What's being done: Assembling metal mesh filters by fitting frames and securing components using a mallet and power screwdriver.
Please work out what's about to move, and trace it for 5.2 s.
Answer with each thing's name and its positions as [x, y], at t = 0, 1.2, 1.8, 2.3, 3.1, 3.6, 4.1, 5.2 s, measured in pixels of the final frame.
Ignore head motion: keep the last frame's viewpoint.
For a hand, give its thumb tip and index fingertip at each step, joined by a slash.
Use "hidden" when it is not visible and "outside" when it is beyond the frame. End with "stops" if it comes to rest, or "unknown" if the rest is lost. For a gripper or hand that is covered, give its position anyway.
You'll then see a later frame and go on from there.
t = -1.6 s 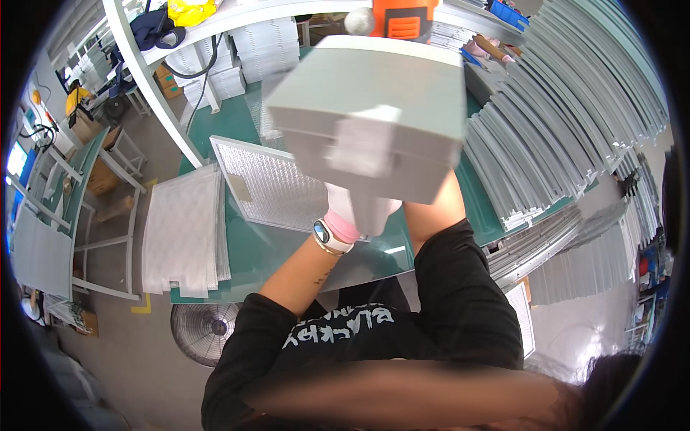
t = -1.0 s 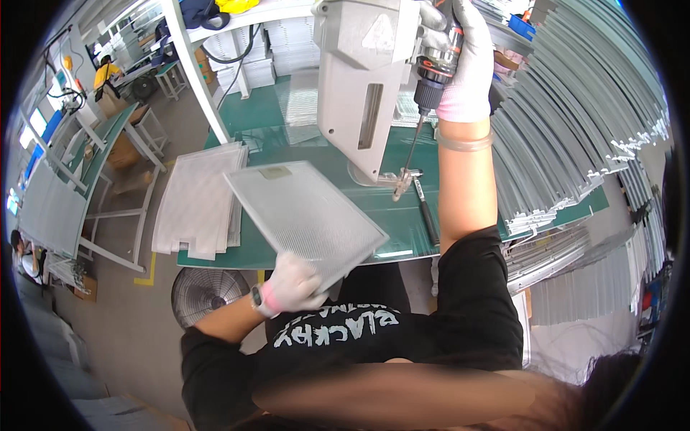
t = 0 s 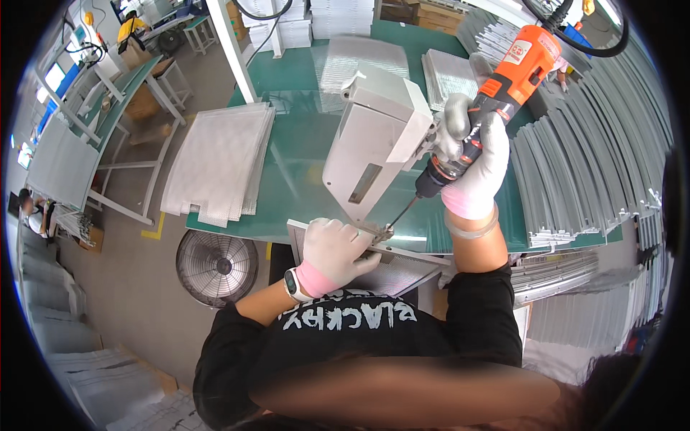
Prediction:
orange power screwdriver with gray screw feeder: [477, 129] [453, 131] [557, 22] [542, 16] [518, 9] stops
framed metal mesh filter: [377, 267] [378, 264] [343, 175] [371, 231] [502, 349] [499, 343] [510, 321] [510, 321]
fine gray notched mesh sheet: [215, 164] [215, 164] [215, 164] [215, 164] [220, 158] [219, 159] [220, 160] [349, 192]
left hand: [374, 252]/[369, 237] [376, 254]/[378, 237] [343, 98]/[326, 97] [424, 183]/[424, 151] [226, 196]/[205, 182] [227, 203]/[207, 183] [185, 171]/[181, 164] [326, 70]/[326, 64]
right hand: [495, 111]/[467, 64] [485, 130]/[433, 77] [547, 44]/[561, 13] [457, 199]/[462, 164] [488, 394]/[481, 396] [484, 385]/[491, 383] [538, 316]/[551, 313] [378, 188]/[379, 166]

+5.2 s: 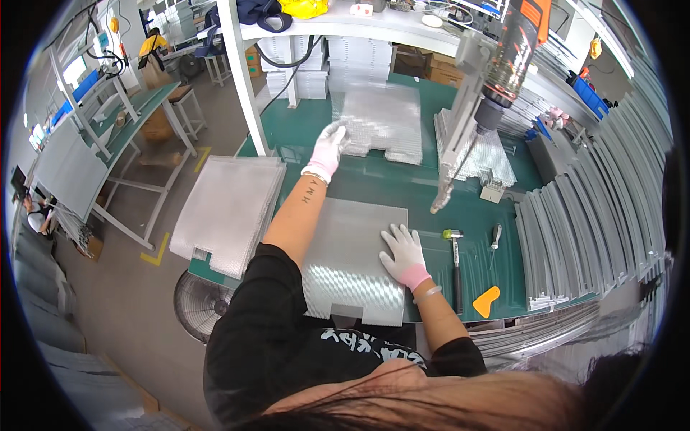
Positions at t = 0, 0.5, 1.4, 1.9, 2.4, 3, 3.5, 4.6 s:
shiny notched mesh sheet: [379, 119] [372, 216] [357, 249] [363, 236] [363, 236] [363, 236] hidden hidden
coarse shiny notched mesh sheet: [480, 149] [480, 149] [480, 149] [480, 148] [469, 147] [407, 135] [362, 224] [361, 236]
left hand: [342, 129]/[342, 123] [312, 248]/[308, 229] [312, 286]/[297, 262] [322, 276]/[326, 254] [316, 275]/[306, 240] [353, 270]/[357, 247] [323, 254]/[304, 222] [318, 260]/[313, 229]
right hand: [384, 254]/[386, 232] [426, 250]/[442, 221] [395, 286]/[415, 258] [458, 159]/[481, 155] [462, 168]/[481, 159] [429, 217]/[462, 186] [407, 269]/[427, 234] [400, 280]/[413, 257]

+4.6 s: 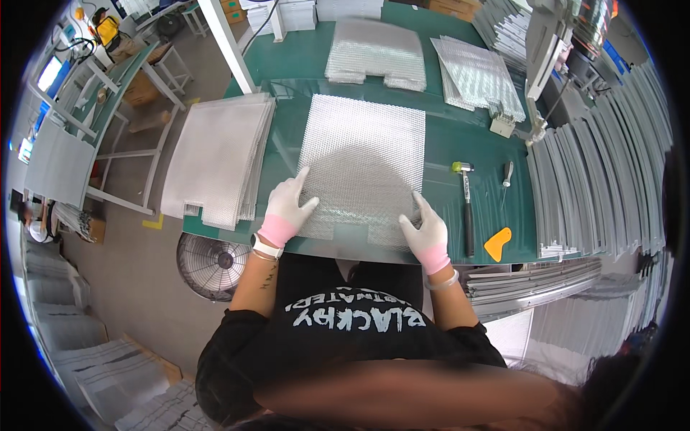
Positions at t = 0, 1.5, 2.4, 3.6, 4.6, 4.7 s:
coarse shiny notched mesh sheet: [361, 170] [360, 194] stops
small gray-beige latch plate: hidden hidden [373, 298] [377, 288] [361, 272] [361, 272]
left hand: [315, 201]/[307, 167] [333, 249]/[325, 224] [293, 263]/[298, 259] [323, 279]/[333, 277] [353, 270]/[360, 274] [352, 270]/[360, 272]
right hand: [406, 217]/[419, 192] [501, 137]/[514, 135] [373, 306]/[373, 294] [378, 287]/[375, 277] [385, 263]/[376, 265] [384, 262]/[376, 265]

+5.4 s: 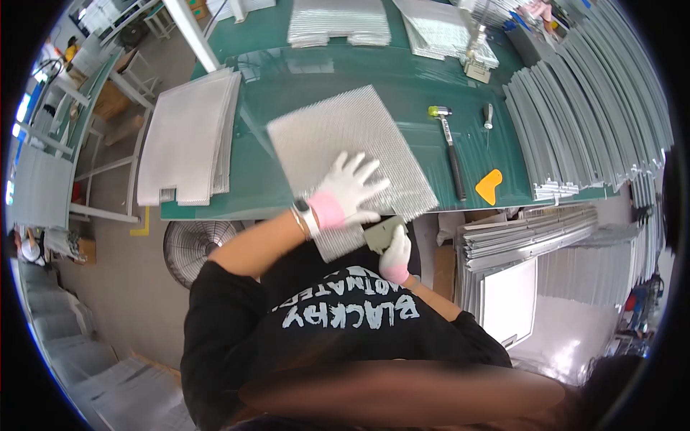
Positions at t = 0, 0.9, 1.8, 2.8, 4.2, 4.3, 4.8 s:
coarse shiny notched mesh sheet: [350, 167] [348, 134] [324, 111] stops
small gray-beige latch plate: [383, 234] [378, 186] [322, 165] stops
bendable aluminum frame strip: hidden hidden [347, 227] [407, 182] [395, 165] [393, 165] [404, 190]
left hand: [376, 213]/[387, 181] [359, 186]/[374, 167] [191, 216]/[221, 225] [376, 216]/[392, 212] [375, 139]/[379, 139] [373, 137]/[378, 137] [385, 157]/[395, 159]
right hand: [397, 225]/[380, 226] [454, 233]/[454, 230] [484, 223]/[467, 216] [408, 199]/[400, 188] [396, 183]/[397, 158] [396, 182]/[396, 157] [390, 141]/[390, 132]

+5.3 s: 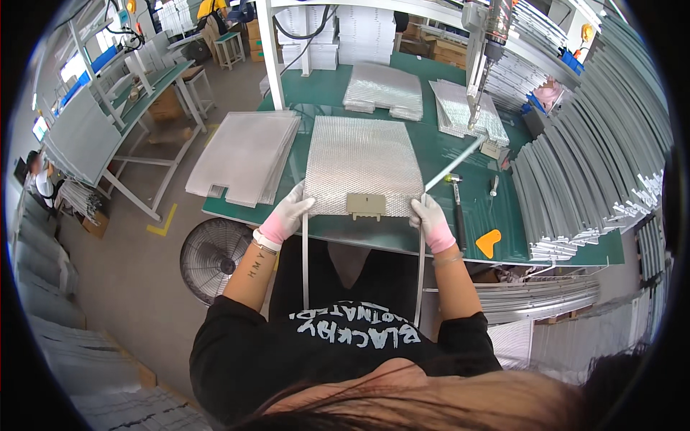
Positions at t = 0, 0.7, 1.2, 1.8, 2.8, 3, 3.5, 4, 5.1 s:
coarse shiny notched mesh sheet: [362, 165] [358, 100] [374, 42] [367, 134] [353, 195] [349, 251] [355, 257] [353, 257] [352, 156]
small gray-beige latch plate: [365, 205] [355, 195] [364, 138] [354, 191] [346, 197] [345, 198] [348, 200] hidden [347, 160]
bendable aluminum frame strip: [420, 264] [430, 240] [428, 197] [425, 197] [435, 203] [420, 226] [420, 231] [422, 230] [421, 165]
left hand: [308, 190]/[316, 183] [272, 177]/[275, 157] [300, 132]/[298, 120] [300, 139]/[303, 116] [284, 226]/[292, 223] [306, 258]/[323, 243] [295, 229]/[306, 226] [368, 230]/[375, 223] [287, 157]/[283, 149]
right hand: [413, 200]/[415, 203] [438, 178]/[440, 187] [431, 144]/[442, 161] [441, 146]/[441, 135] [458, 211]/[451, 210] [456, 297]/[447, 269] [455, 297]/[444, 274] [456, 276]/[445, 259] [427, 142]/[477, 109]

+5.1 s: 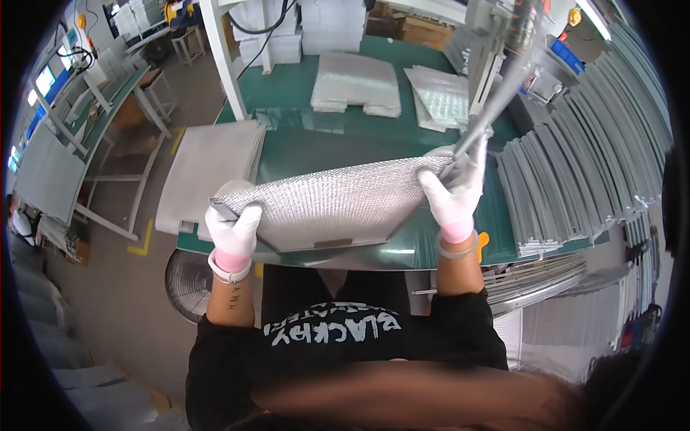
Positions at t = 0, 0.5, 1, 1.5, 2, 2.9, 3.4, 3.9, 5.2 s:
coarse shiny notched mesh sheet: [334, 205] [329, 215] [309, 224] [310, 208] [309, 219] [307, 218] [316, 217] [320, 219] [329, 179]
small gray-beige latch plate: [333, 244] [329, 251] [309, 266] [308, 262] [309, 264] [315, 259] [317, 258] [322, 257] hidden
bendable aluminum frame strip: [415, 207] [408, 232] [396, 243] [395, 241] [396, 240] [385, 240] [396, 236] [401, 238] [407, 219]
black-handled mallet with yellow-green tip: [440, 245] [440, 245] [440, 245] [440, 245] [440, 245] [440, 245] [440, 245] [440, 245] [448, 218]
left hand: [258, 203]/[253, 192] [264, 204]/[261, 185] [267, 194]/[203, 170] [248, 173]/[224, 156] [250, 182]/[226, 162] [258, 191]/[231, 174] [255, 195]/[231, 181] [252, 195]/[235, 180] [419, 196]/[433, 195]
right hand: [420, 171]/[479, 132] [409, 189]/[360, 176] [364, 197]/[307, 179] [360, 183]/[299, 160] [338, 183]/[298, 161] [303, 184]/[302, 175] [275, 192]/[281, 175] [286, 190]/[285, 176] [451, 237]/[458, 224]

